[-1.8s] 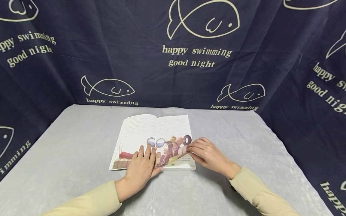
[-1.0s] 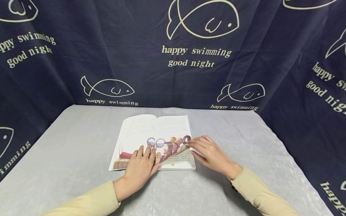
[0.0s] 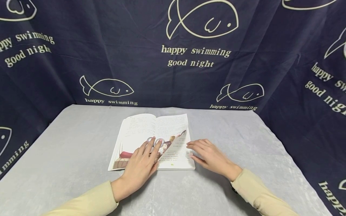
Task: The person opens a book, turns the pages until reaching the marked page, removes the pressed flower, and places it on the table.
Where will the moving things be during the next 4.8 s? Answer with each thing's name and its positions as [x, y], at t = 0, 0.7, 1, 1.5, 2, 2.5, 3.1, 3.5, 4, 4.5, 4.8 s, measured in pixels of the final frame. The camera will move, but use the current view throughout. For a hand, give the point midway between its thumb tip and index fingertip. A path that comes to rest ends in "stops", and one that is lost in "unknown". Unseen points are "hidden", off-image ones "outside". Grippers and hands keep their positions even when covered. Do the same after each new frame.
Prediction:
left hand: [162, 152] [163, 153] [161, 152] [160, 152] [158, 153] [158, 154] [158, 156] [158, 158] [159, 158] stops
right hand: [192, 153] [191, 160] [190, 162] [190, 164] [193, 166] [193, 165] [194, 161] [196, 162] [194, 163] [192, 158] [192, 155]

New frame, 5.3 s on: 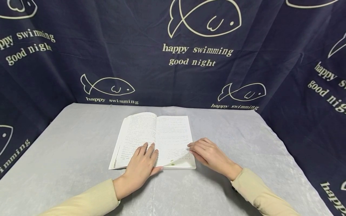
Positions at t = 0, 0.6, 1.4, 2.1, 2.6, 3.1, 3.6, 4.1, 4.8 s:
left hand: [163, 161] [163, 159] [162, 151] [162, 150] [161, 151] [160, 154] [160, 154] [159, 155] [157, 155]
right hand: [194, 152] [193, 151] [194, 147] [192, 151] [192, 150] [190, 147] [186, 142] [183, 139] [179, 136]

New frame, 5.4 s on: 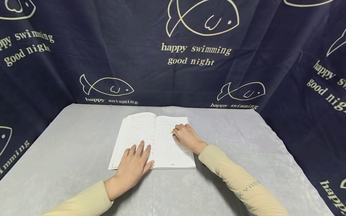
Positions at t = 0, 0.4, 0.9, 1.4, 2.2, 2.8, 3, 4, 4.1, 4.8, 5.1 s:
left hand: [154, 155] [154, 155] [151, 157] [143, 157] [137, 157] [135, 157] [133, 157] [133, 155] [133, 155] [128, 153] [127, 153]
right hand: [178, 135] [178, 135] [179, 135] [179, 135] [177, 136] [177, 135] [177, 135] [178, 135] [178, 135] [182, 132] [185, 131]

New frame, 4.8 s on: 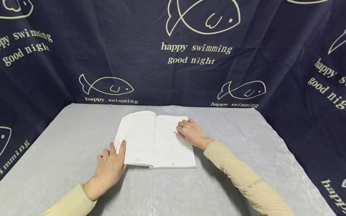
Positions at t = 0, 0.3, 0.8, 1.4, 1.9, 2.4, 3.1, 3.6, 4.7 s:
paperback book: [155, 140] [155, 140] [155, 139] [155, 138] [156, 137] [158, 137] [161, 137] [163, 137] [172, 139]
yellow pressed flower: [176, 133] [178, 132] [183, 130] [192, 128] [198, 126] [205, 126] [207, 129] stops
left hand: [128, 153] [127, 152] [127, 151] [130, 149] [136, 147] [134, 136] [135, 130] [138, 128] [166, 132]
right hand: [182, 131] [185, 131] [191, 129] [200, 128] [205, 126] [212, 125] [214, 129] stops

